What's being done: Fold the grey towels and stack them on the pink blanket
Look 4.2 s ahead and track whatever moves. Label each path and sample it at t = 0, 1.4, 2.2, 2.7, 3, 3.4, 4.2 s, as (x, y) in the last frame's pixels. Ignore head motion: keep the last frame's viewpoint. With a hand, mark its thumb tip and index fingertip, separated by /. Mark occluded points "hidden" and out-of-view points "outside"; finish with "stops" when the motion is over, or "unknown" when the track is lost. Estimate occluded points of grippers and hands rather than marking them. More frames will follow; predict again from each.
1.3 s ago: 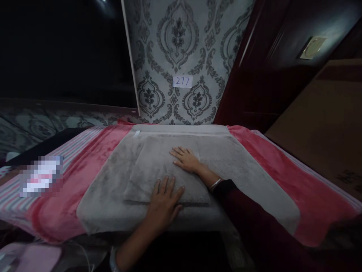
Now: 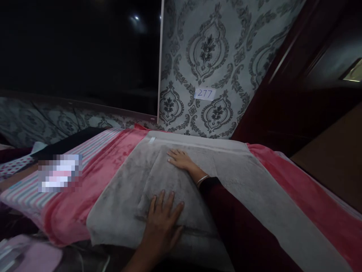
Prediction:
left hand: (180, 223)/(183, 204) (165, 211)/(168, 194) (187, 222)/(193, 206) (181, 226)/(193, 215) (174, 228)/(183, 220) (205, 165)/(204, 161) (200, 162)/(204, 160)
right hand: (167, 160)/(166, 153) (169, 185)/(166, 171) (202, 235)/(202, 211) (206, 218)/(200, 200) (187, 215)/(182, 196) (199, 185)/(195, 173) (201, 240)/(188, 209)

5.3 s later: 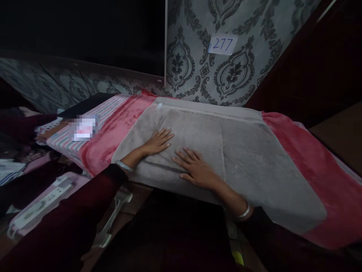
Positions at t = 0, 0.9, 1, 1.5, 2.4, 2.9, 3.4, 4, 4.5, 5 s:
left hand: (170, 144)/(173, 135) (155, 152)/(159, 144) (156, 152)/(158, 144) (166, 166)/(171, 155) (171, 162)/(182, 158) (165, 161)/(174, 159) (155, 154)/(161, 148) (154, 154)/(154, 144) (168, 163)/(170, 151) (167, 168)/(171, 156)
right hand: (178, 175)/(172, 159) (208, 179)/(204, 164) (211, 179)/(207, 164) (219, 179)/(212, 163) (221, 174)/(212, 165) (220, 179)/(209, 171) (202, 164)/(198, 153) (185, 174)/(181, 157) (166, 147)/(160, 138) (165, 133)/(162, 126)

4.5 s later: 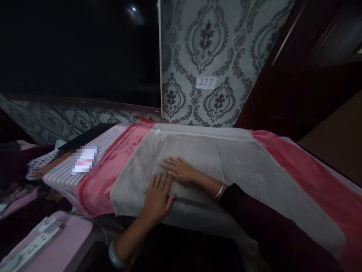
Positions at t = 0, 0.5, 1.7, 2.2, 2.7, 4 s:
left hand: (171, 191)/(172, 177) (170, 197)/(174, 182) (170, 196)/(173, 183) (181, 154)/(184, 147) (186, 153)/(187, 147) (177, 150)/(177, 143)
right hand: (167, 173)/(161, 164) (166, 159)/(162, 151) (171, 174)/(165, 165) (191, 157)/(188, 147) (190, 174)/(185, 162) (197, 153)/(195, 146)

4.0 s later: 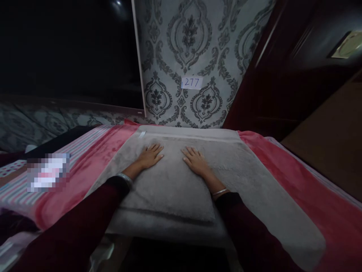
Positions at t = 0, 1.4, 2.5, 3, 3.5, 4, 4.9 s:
folded grey towel: (172, 175) (171, 181) (145, 199) (149, 197) (179, 183) (179, 179) (179, 179)
left hand: (162, 155)/(163, 147) (157, 205)/(153, 207) (112, 211)/(110, 201) (111, 191)/(108, 175) (154, 154)/(151, 151) (178, 156)/(178, 147) (169, 161)/(169, 151)
right hand: (183, 158)/(182, 150) (184, 217)/(175, 200) (175, 157)/(175, 154) (179, 150)/(180, 145) (217, 177)/(214, 173) (189, 161)/(193, 150) (187, 166)/(190, 156)

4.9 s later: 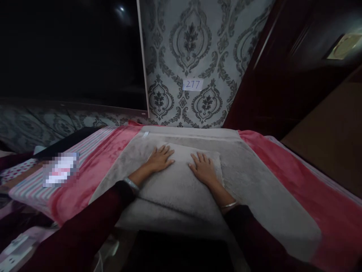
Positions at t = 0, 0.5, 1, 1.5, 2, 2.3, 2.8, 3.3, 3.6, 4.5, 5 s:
left hand: (172, 159)/(172, 149) (173, 160)/(172, 151) (188, 185)/(190, 171) (168, 175)/(166, 162) (177, 187)/(180, 172) (163, 166)/(163, 155) (175, 154)/(174, 147) (171, 151)/(168, 145) (182, 178)/(185, 165) (151, 165)/(149, 157) (155, 154)/(150, 155)
right hand: (189, 164)/(191, 154) (209, 172)/(212, 162) (195, 180)/(197, 168) (195, 180)/(197, 168) (190, 176)/(190, 165) (188, 175)/(187, 163) (192, 159)/(196, 151) (200, 157)/(205, 152) (186, 180)/(189, 167) (213, 188)/(216, 175) unknown

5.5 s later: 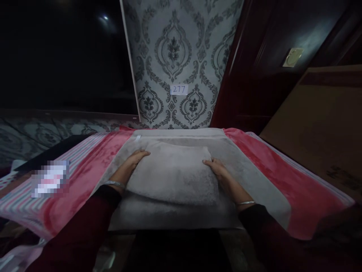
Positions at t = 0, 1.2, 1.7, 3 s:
folded grey towel: (174, 172) (184, 171) (184, 172) (178, 176)
left hand: (151, 153)/(146, 152) (154, 164)/(151, 164) (153, 160)/(149, 161) (168, 167)/(167, 156)
right hand: (201, 161)/(201, 160) (187, 160)/(186, 153) (187, 160)/(186, 153) (177, 147)/(175, 143)

